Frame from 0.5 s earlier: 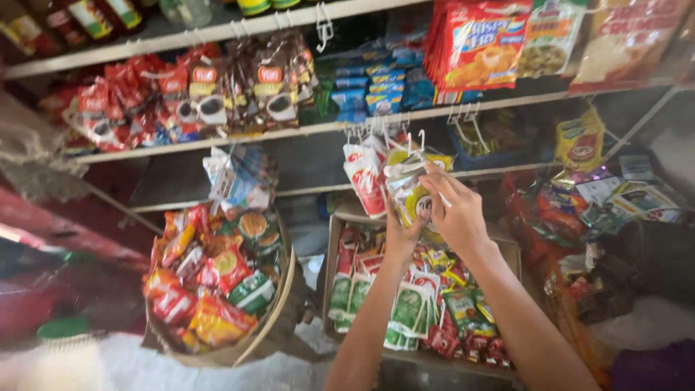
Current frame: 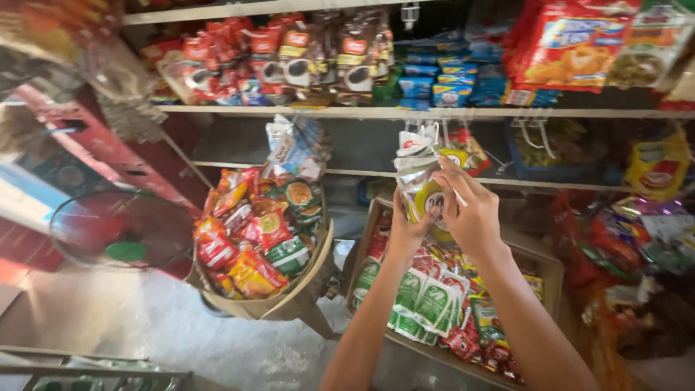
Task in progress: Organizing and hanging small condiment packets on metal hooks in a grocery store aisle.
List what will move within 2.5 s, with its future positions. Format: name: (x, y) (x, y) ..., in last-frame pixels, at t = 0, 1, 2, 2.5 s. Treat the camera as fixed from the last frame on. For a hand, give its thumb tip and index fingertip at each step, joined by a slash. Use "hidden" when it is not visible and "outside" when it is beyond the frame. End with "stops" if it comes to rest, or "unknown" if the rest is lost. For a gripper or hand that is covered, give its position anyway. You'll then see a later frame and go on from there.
bunch of yellow and silver condiment packets on a white hook: (427, 193) (287, 174) (303, 144) (312, 141)
left hand: (436, 209)/(407, 179) (294, 175)/(287, 161) (313, 151)/(301, 147) (315, 160)/(312, 148)
right hand: (446, 182)/(441, 165) (295, 155)/(288, 143) (304, 132)/(299, 127) (302, 152)/(302, 135)

